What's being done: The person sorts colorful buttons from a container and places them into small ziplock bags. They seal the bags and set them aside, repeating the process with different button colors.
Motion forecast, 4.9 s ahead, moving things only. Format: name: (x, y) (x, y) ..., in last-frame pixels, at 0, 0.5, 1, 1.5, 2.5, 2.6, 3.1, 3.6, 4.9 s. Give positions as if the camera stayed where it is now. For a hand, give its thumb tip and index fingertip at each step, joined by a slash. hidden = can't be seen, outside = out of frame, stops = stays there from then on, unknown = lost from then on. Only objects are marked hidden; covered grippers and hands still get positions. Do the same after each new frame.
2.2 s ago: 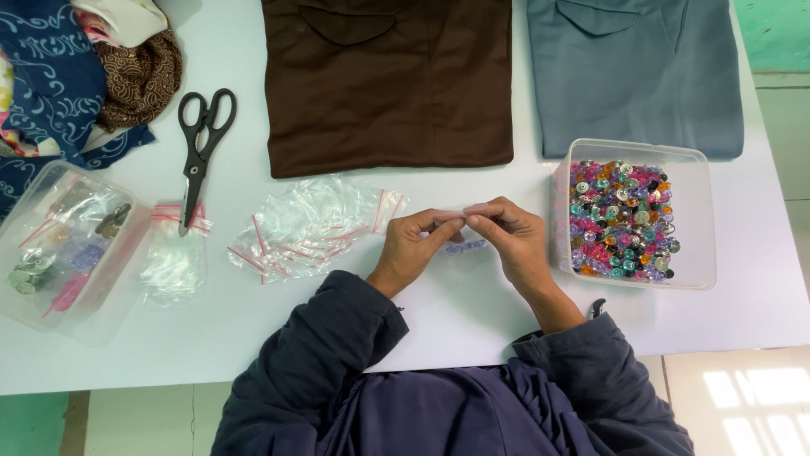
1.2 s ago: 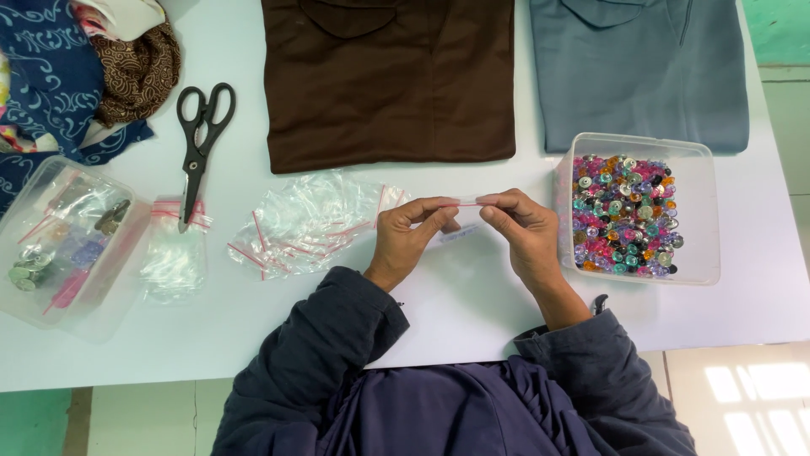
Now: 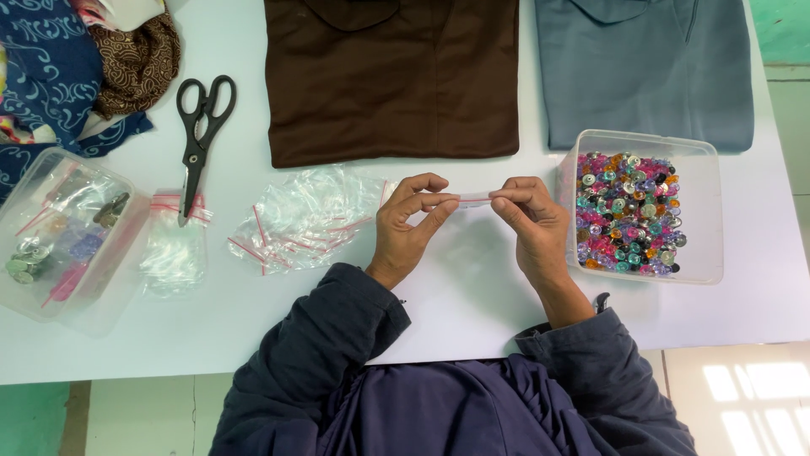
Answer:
small ziplock bag of purple buttons: (473, 205) (473, 206) (475, 212) (471, 213) (470, 219) (471, 218) (473, 214) (462, 222) (472, 205)
right hand: (495, 199)/(493, 192) (493, 200)/(493, 193) (493, 202)/(492, 201) (491, 202)/(490, 200) (486, 209)/(478, 204) (491, 204)/(479, 208) (492, 202)/(482, 205) (460, 222)/(462, 215) (468, 217)/(470, 212)

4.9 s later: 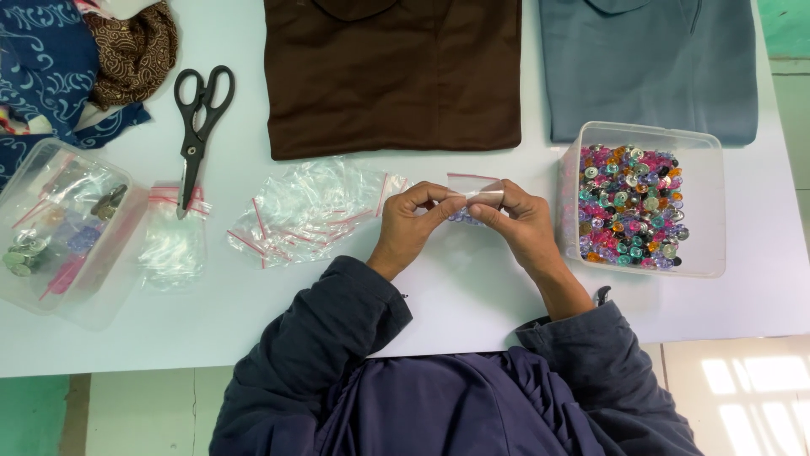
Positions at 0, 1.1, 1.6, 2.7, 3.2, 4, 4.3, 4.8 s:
small ziplock bag of purple buttons: (471, 199) (476, 194) (470, 188) (465, 193) (477, 207) (457, 196) (342, 207) (34, 243)
left hand: (464, 202)/(464, 197) (477, 221)/(470, 216) (476, 216)/(476, 210) (466, 204)/(469, 195) (476, 220)/(473, 185) (458, 219)/(457, 207) (348, 230)/(347, 218) (39, 276)/(35, 253)
right hand: (467, 210)/(469, 206) (481, 199)/(478, 193) (474, 203)/(472, 194) (470, 204)/(473, 202) (479, 197)/(481, 193) (455, 191)/(456, 187) (326, 183)/(330, 176) outside

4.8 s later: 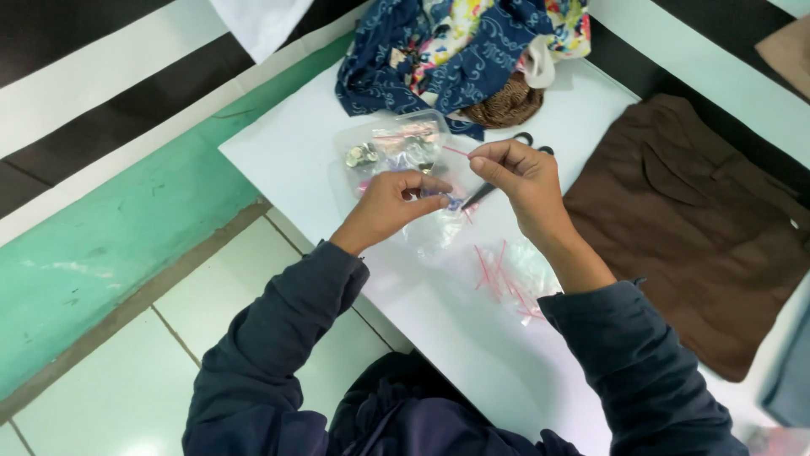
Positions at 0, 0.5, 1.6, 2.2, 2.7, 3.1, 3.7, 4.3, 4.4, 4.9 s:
small ziplock bag of purple buttons: (456, 180) (397, 117) (424, 128) stops
left hand: (454, 203)/(454, 186) (393, 136)/(394, 123) (399, 124)/(412, 125) (715, 239)/(730, 256) outside outside outside outside outside outside
right hand: (470, 160)/(470, 154) (413, 99)/(414, 92) (468, 149)/(446, 146) outside outside outside outside outside outside outside

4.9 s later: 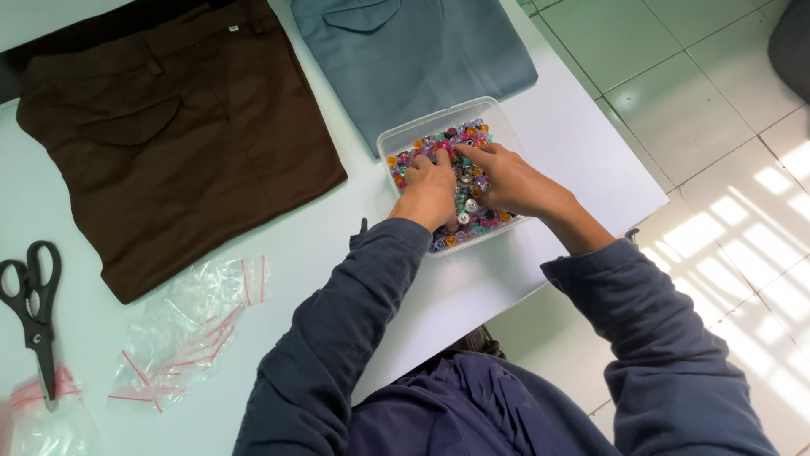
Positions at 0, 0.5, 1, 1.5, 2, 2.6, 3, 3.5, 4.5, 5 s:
handful of mixed colorful buttons: (467, 181) (487, 149) (464, 174) hidden hidden hidden hidden hidden hidden hidden
pink button: hidden hidden hidden hidden (341, 216) (316, 258) stops
pink button: hidden hidden hidden hidden hidden hidden hidden hidden (349, 230) (319, 259)
left hand: (451, 213)/(438, 164) (455, 171)/(464, 136) (424, 164)/(428, 172) (415, 178)/(417, 181) (335, 223)/(340, 223) (310, 268)/(313, 260) (329, 230)/(334, 218) (466, 184)/(469, 186) (349, 241)/(340, 227) (309, 268)/(304, 256)
right hand: (485, 202)/(458, 148) (477, 168)/(462, 126) (486, 171)/(467, 153) (435, 187)/(432, 179) (344, 220)/(342, 211) (323, 258)/(320, 254) (347, 232)/(338, 221) (484, 194)/(483, 188) (351, 237)/(355, 224) (330, 258)/(327, 252)

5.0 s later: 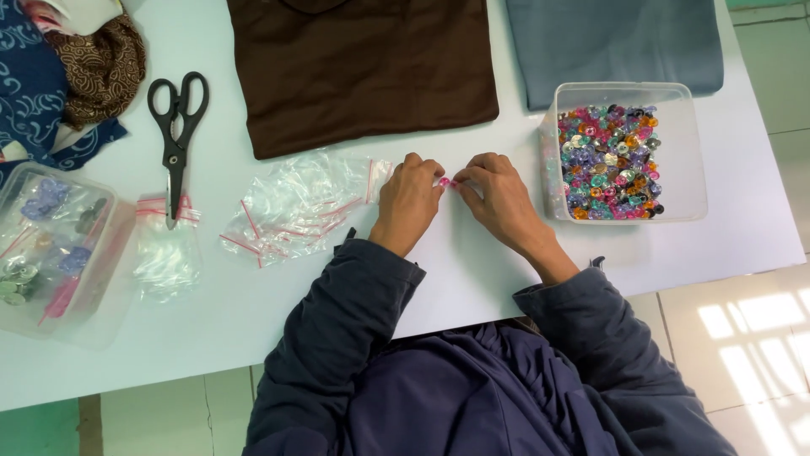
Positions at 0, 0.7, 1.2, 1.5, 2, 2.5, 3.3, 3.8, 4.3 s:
pink button: hidden hidden hidden (621, 157) (463, 175) (440, 188) (445, 195) stops
left hand: (438, 189)/(437, 176) (616, 169)/(623, 166) (607, 169)/(608, 167) (618, 157)/(616, 155) (455, 195)/(454, 172) (441, 199)/(437, 173) (595, 172)/(594, 171) (606, 159)/(593, 165) (556, 154)/(562, 141)
right hand: (464, 187)/(461, 180) (661, 166)/(661, 156) (632, 185)/(632, 177) (634, 160)/(640, 157) (472, 177)/(473, 174) (473, 180)/(467, 174) (614, 189)/(610, 179) (616, 170)/(621, 149) (593, 159)/(607, 145)

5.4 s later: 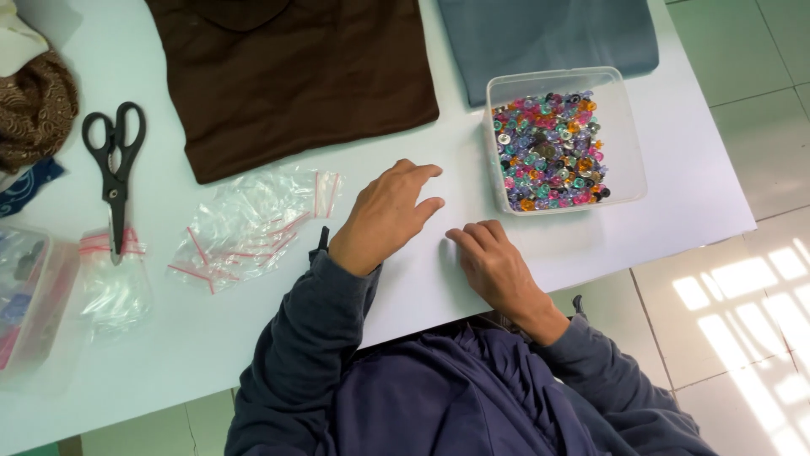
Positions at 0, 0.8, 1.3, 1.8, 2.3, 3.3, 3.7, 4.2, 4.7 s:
pink button: hidden hidden hidden (504, 157) (411, 191) (409, 194) (409, 194) hidden hidden
pink button: hidden hidden hidden hidden hidden hidden hidden (562, 139) (450, 178)
left hand: (432, 202)/(433, 171) (537, 171)/(539, 166) (536, 171)/(542, 168) (501, 158)/(497, 156) (387, 210)/(389, 178) (524, 175)/(531, 176) (514, 155)/(518, 162) (551, 140)/(554, 138) (440, 181)/(443, 173)
right hand: (468, 245)/(451, 234) (567, 181)/(564, 172) (564, 173)/(567, 168) (502, 165)/(505, 149) (414, 195)/(414, 186) (563, 163)/(561, 158) (548, 169)/(541, 162) (562, 149)/(561, 136) (453, 188)/(446, 174)

